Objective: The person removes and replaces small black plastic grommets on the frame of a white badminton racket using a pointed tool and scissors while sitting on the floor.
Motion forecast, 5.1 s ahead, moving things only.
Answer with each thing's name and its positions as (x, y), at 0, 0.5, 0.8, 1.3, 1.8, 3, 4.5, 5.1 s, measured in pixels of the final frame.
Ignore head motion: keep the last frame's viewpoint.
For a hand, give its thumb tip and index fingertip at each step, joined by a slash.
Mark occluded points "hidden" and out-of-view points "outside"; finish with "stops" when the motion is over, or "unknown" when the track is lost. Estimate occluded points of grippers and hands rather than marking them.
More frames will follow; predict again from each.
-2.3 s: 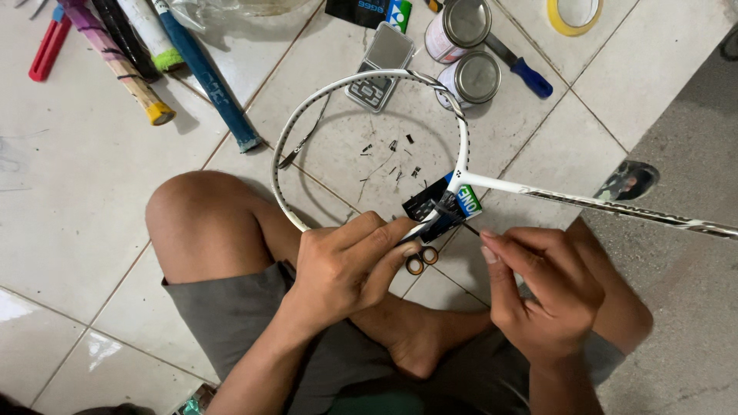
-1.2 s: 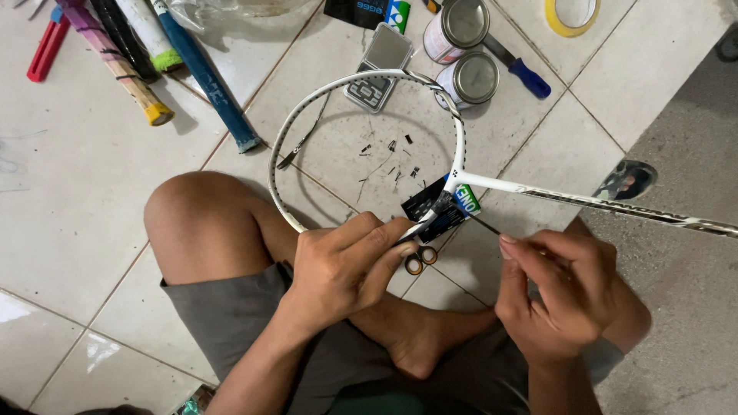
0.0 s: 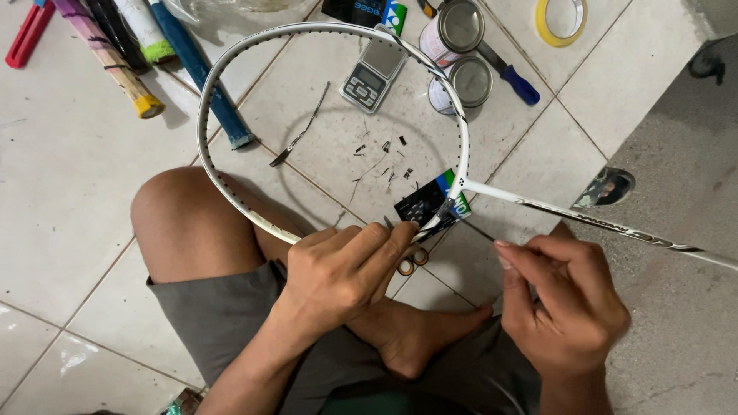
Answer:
white badminton racket: (464, 182) (464, 185) (462, 181) (464, 184) (465, 184) (460, 179) (466, 191) (427, 154)
thin pointed metal tool: (487, 236) (490, 228) (484, 233) (480, 229) (475, 232) (465, 236) (474, 247) (511, 291)
left hand: (406, 230)/(407, 229) (407, 241)/(412, 231) (414, 250)/(414, 227) (412, 253)/(416, 232) (413, 256)/(417, 237) (406, 252)/(412, 239) (416, 241)/(401, 249) (394, 227)/(384, 206)
right hand: (512, 242)/(505, 241) (511, 239)/(504, 238) (501, 240)/(497, 239) (496, 238)/(496, 237) (493, 236)/(491, 237) (485, 242)/(483, 244) (501, 253)/(491, 257) (483, 273)/(481, 268)

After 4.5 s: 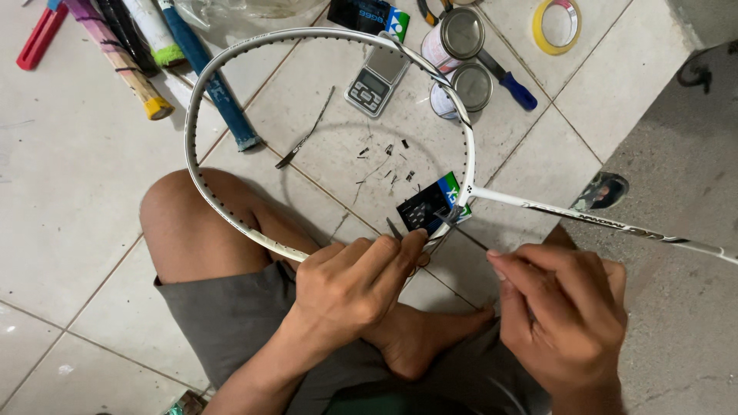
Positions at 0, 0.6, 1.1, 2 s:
white badminton racket: (472, 190) (433, 155) (401, 129) (436, 152)
thin pointed metal tool: (479, 244) (513, 289) (435, 191) (558, 267)
left hand: (423, 239)/(408, 247) (401, 226)/(392, 205) (374, 198)/(370, 185) (402, 212)/(395, 202)
right hand: (504, 251)/(495, 254) (486, 271)/(484, 266) (448, 202)/(440, 195) (561, 264)/(575, 260)

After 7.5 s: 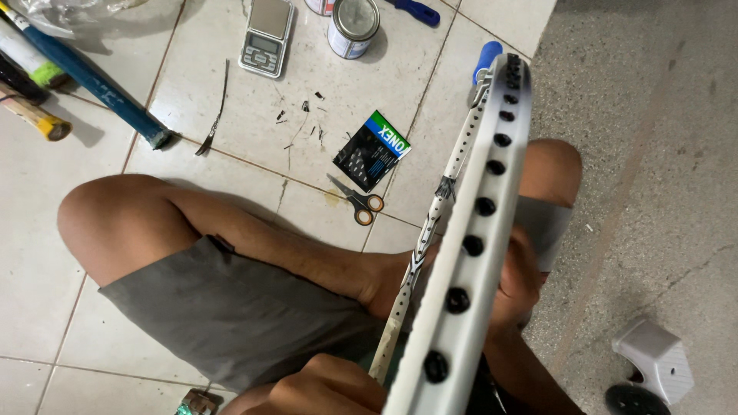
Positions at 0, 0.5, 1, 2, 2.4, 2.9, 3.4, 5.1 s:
white badminton racket: hidden hidden (391, 115) (299, 81) (293, 83) (323, 97) (440, 169) (492, 200)
thin pointed metal tool: hidden hidden (450, 171) (383, 165) (379, 164) (408, 173) (493, 219) (494, 245)
right hand: (469, 241)/(474, 246) (465, 239)/(474, 233) (463, 189)/(459, 177) (394, 177)/(384, 165) (397, 176)/(385, 166) (421, 190)/(416, 180) (513, 243)/(510, 237) (508, 260)/(501, 256)

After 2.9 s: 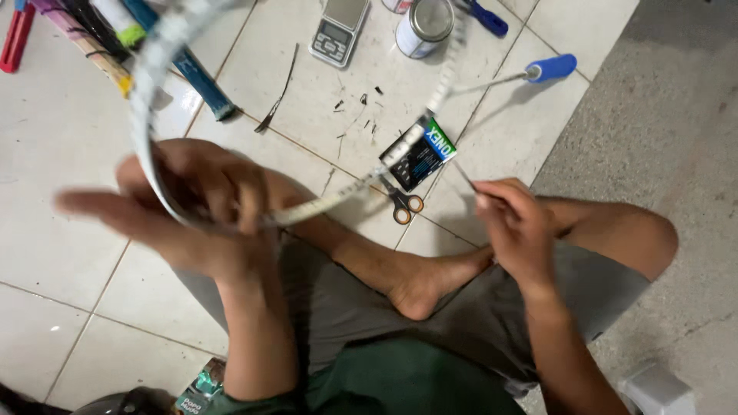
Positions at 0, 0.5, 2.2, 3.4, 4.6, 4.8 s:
white badminton racket: (444, 92) (579, 179) (596, 217) (591, 152) (517, 150) (520, 154)
thin pointed metal tool: (467, 179) (565, 237) (558, 262) (542, 217) (530, 194) (530, 191)
left hand: (72, 213)/(182, 180) (436, 398)/(405, 414) outside (411, 410)/(389, 408) (305, 360)/(322, 364) (312, 358)/(328, 364)
right hand: (479, 198)/(474, 187) (584, 263)/(582, 257) (571, 280)/(565, 274) (550, 251)/(567, 232) (552, 196)/(548, 201) (548, 193)/(544, 198)

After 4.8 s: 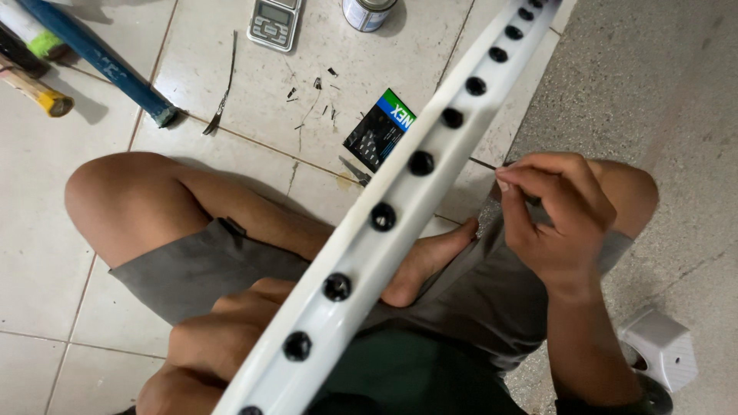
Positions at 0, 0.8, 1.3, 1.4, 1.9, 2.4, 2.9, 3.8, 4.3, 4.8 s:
white badminton racket: (438, 136) (496, 133) (531, 158) (539, 165) (555, 200) (559, 201) (560, 195) (529, 142) (480, 125) (479, 103)
thin pointed metal tool: (488, 166) (503, 189) (509, 213) (512, 214) (538, 227) (538, 234) (526, 224) (509, 190) (491, 170) (496, 166)
left hand: outside/(235, 405) outside outside outside outside outside outside outside outside (228, 293)/(237, 369)
right hand: (507, 166)/(502, 171) (536, 198)/(521, 201) (532, 230)/(524, 229) (538, 238)/(529, 232) (567, 251)/(555, 246) (563, 254)/(549, 248) (557, 246)/(540, 236) (533, 203)/(526, 200) (512, 177)/(506, 173) (519, 172)/(520, 168)

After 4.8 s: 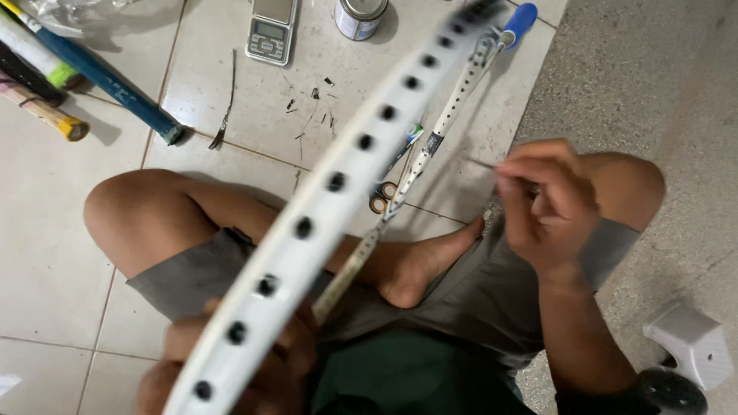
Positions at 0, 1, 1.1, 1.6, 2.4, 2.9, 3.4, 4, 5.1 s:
white badminton racket: (452, 106) (458, 178) (459, 174) (346, 110) (163, 83) (169, 79) (172, 75) (258, 79) (274, 80)
thin pointed metal tool: (485, 165) (550, 99) (561, 85) (525, 11) (348, 57) (308, 112) (312, 111) (327, 126) (288, 124)
left hand: (221, 296)/(231, 367) (314, 324)/(336, 285) (323, 237)/(313, 173) (269, 150)/(276, 194) (124, 142)/(160, 170) (131, 137)/(165, 165) (134, 135)/(168, 164) (217, 145)/(244, 184) (231, 146)/(243, 190)
right hand: (508, 170)/(509, 165) (481, 114)/(480, 118) (485, 107)/(480, 103) (523, 6)/outside (368, 43)/(353, 53) (325, 123)/(318, 117) (327, 120)/(317, 115) (343, 133)/(339, 120) (310, 135)/(301, 127)

